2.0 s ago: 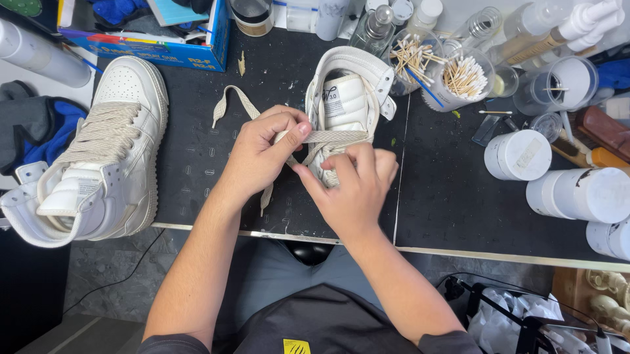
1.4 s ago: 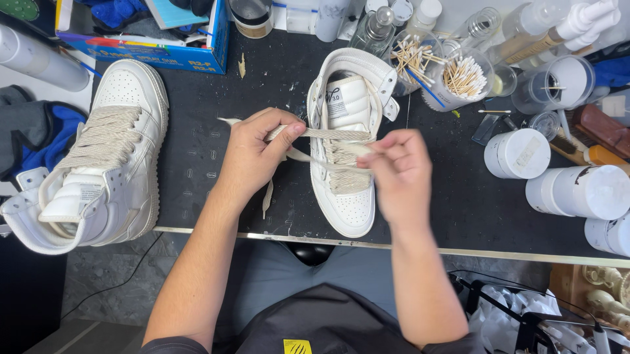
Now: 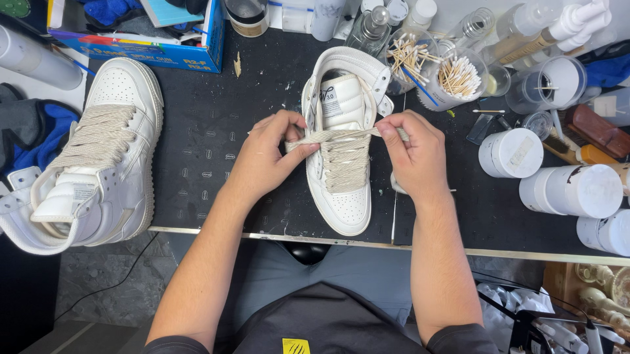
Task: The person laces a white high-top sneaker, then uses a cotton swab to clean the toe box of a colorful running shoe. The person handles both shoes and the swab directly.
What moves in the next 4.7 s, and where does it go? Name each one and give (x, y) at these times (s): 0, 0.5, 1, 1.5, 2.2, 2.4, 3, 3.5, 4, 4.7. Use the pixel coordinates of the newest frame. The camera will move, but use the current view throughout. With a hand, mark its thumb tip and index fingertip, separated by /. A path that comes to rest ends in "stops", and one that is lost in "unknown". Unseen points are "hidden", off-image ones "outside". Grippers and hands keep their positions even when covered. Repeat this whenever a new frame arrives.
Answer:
flat beige shoelace: (344, 144) (345, 140) (332, 144) (327, 146) (325, 141) (325, 135) (330, 132) (344, 138) (342, 141) (328, 150)
left hand: (315, 148)/(303, 131) (232, 127)/(229, 83) (321, 159)/(309, 125) (321, 161)/(310, 136) (297, 148)/(298, 143) (297, 142)/(297, 134) (273, 137)/(264, 128) (209, 119)/(212, 124) (206, 132)/(195, 107) (289, 169)/(290, 154)
right hand: (383, 126)/(384, 127) (367, 145)/(386, 146) (345, 141)/(333, 120) (335, 143)/(332, 121) (338, 139)/(333, 121) (334, 141)/(338, 117) (344, 130)/(339, 110) (400, 133)/(408, 123) (383, 135)/(390, 125) (334, 154)/(337, 153)

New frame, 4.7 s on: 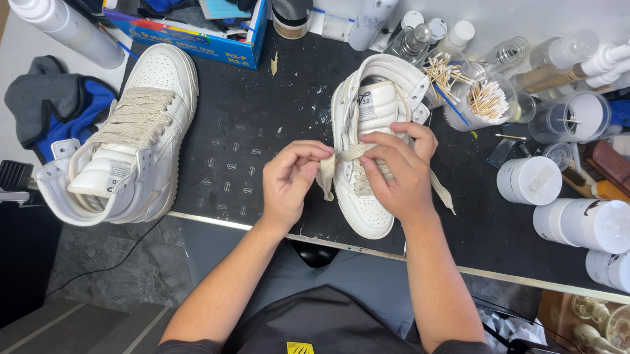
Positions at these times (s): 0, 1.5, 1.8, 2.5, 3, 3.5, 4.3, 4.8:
white high-top sneaker: (372, 146) (368, 142) (371, 142) (366, 180) (368, 176) (368, 174) (370, 170) (368, 168)
flat beige shoelace: (357, 154) (357, 158) (370, 147) (380, 174) (371, 175) (373, 170) (376, 165) (354, 163)
left hand: (317, 168)/(321, 154) (349, 129)/(364, 89) (345, 130)/(359, 111) (347, 173)/(357, 156) (359, 174)/(347, 158) (346, 165)/(343, 153) (352, 173)/(358, 148) (281, 114)/(284, 127)
right hand: (362, 159)/(366, 158) (357, 132)/(356, 125) (399, 127)/(403, 129) (562, 167)/(572, 170) (390, 182)/(400, 178) (405, 168)/(413, 165) (440, 153)/(448, 160) (414, 212)/(438, 185)

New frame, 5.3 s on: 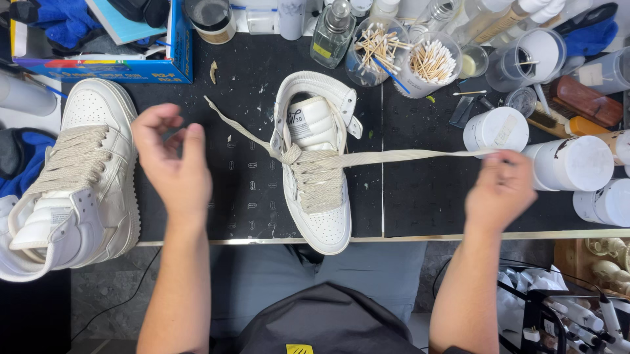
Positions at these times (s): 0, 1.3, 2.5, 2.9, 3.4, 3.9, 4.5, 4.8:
flat beige shoelace: (323, 161) (331, 170) (327, 160) (326, 161) (334, 178) stops
left hand: (199, 126)/(174, 111) (315, 173)/(320, 153) (294, 156)/(310, 133) (298, 158)/(312, 137) (326, 149)/(330, 138) (331, 146)/(329, 135) (333, 142)/(329, 135) (340, 144)/(329, 134)
right hand: (493, 153)/(496, 153) (334, 185)/(352, 165) (353, 145)/(360, 145) (361, 148)/(362, 149) (366, 139)/(364, 133) (354, 128)/(359, 123) (342, 154)/(352, 142) (341, 157)/(339, 154)

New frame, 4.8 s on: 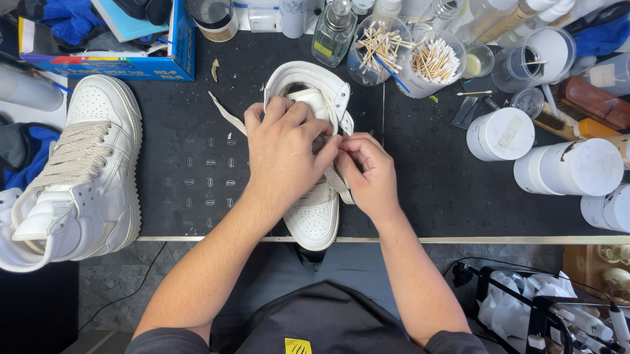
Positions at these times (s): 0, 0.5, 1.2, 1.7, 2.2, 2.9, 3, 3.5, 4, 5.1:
flat beige shoelace: (334, 177) (330, 172) (329, 172) (328, 174) (321, 170) (291, 148) (299, 152) (315, 152) (314, 158) (304, 155)
left hand: (336, 141)/(325, 132) (332, 136)/(324, 134) (328, 143)/(329, 127) (324, 142)/(325, 129) (323, 129)/(320, 124) (215, 119)/(201, 107) (273, 151)/(268, 140) (308, 144)/(303, 138) (305, 146)/(297, 134) (283, 130)/(271, 148)
right hand: (339, 155)/(337, 152) (341, 142)/(345, 144) (344, 139)/(344, 137) (346, 135)/(364, 118) (355, 132)/(369, 112) (341, 156)/(336, 147) (335, 154)/(330, 144) (321, 147)/(323, 135) (336, 150)/(336, 146) (321, 153)/(324, 143)

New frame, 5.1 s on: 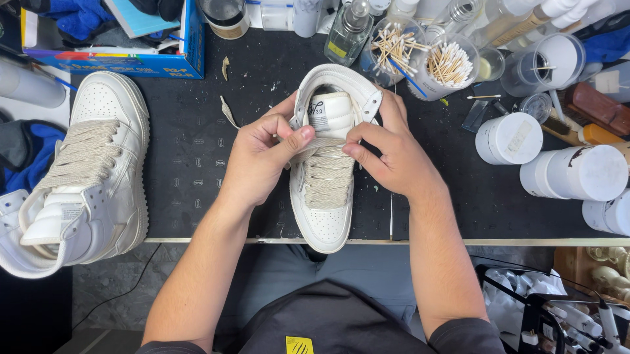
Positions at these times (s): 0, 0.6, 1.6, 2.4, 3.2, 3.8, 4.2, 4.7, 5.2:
white high-top sneaker: (328, 157) (331, 158) (338, 166) (334, 161) (342, 158) (333, 146) (331, 149) stops
flat beige shoelace: (329, 155) (327, 157) (318, 165) (316, 160) (345, 161) (340, 137) (317, 140) (313, 143) (312, 142)
left hand: (310, 130)/(296, 148) (300, 130)/(279, 146) (297, 146)/(294, 159) (282, 152)/(285, 156) (320, 157)/(303, 156) (294, 119)/(291, 122) (291, 127)/(288, 130) (293, 128)/(289, 130) (308, 148)/(293, 137)
right hand: (344, 154)/(348, 144) (348, 145)/(351, 137) (334, 163)/(331, 158) (312, 181)/(332, 170) (341, 202)/(344, 183) (408, 138)/(413, 124) (327, 140)/(314, 96) (319, 137)/(312, 106) (323, 143)/(318, 120)

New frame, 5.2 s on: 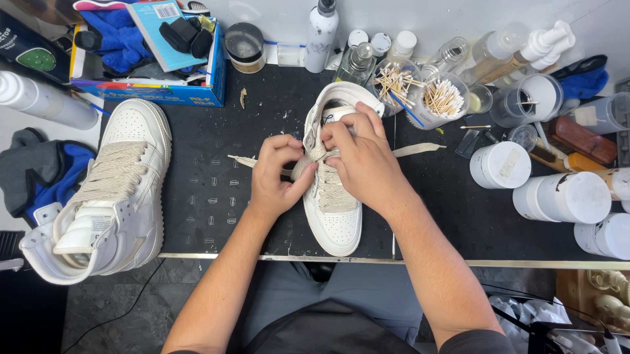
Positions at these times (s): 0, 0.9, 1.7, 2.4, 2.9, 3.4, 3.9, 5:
flat beige shoelace: (320, 160) (320, 160) (335, 183) (340, 169) (340, 168) (342, 179) (339, 175) (337, 158)
left hand: (316, 166)/(303, 156) (314, 160)/(303, 153) (331, 158)/(340, 128) (331, 167)/(330, 145) (330, 167)/(328, 146) (329, 157)/(333, 134) (327, 159)/(333, 139) (297, 144)/(300, 155)
right hand: (330, 162)/(326, 140) (326, 157)/(323, 137) (334, 160)/(340, 123) (339, 163)/(340, 130) (337, 161)/(336, 128) (340, 150)/(346, 125) (339, 158)/(345, 128) (378, 152)/(377, 152)

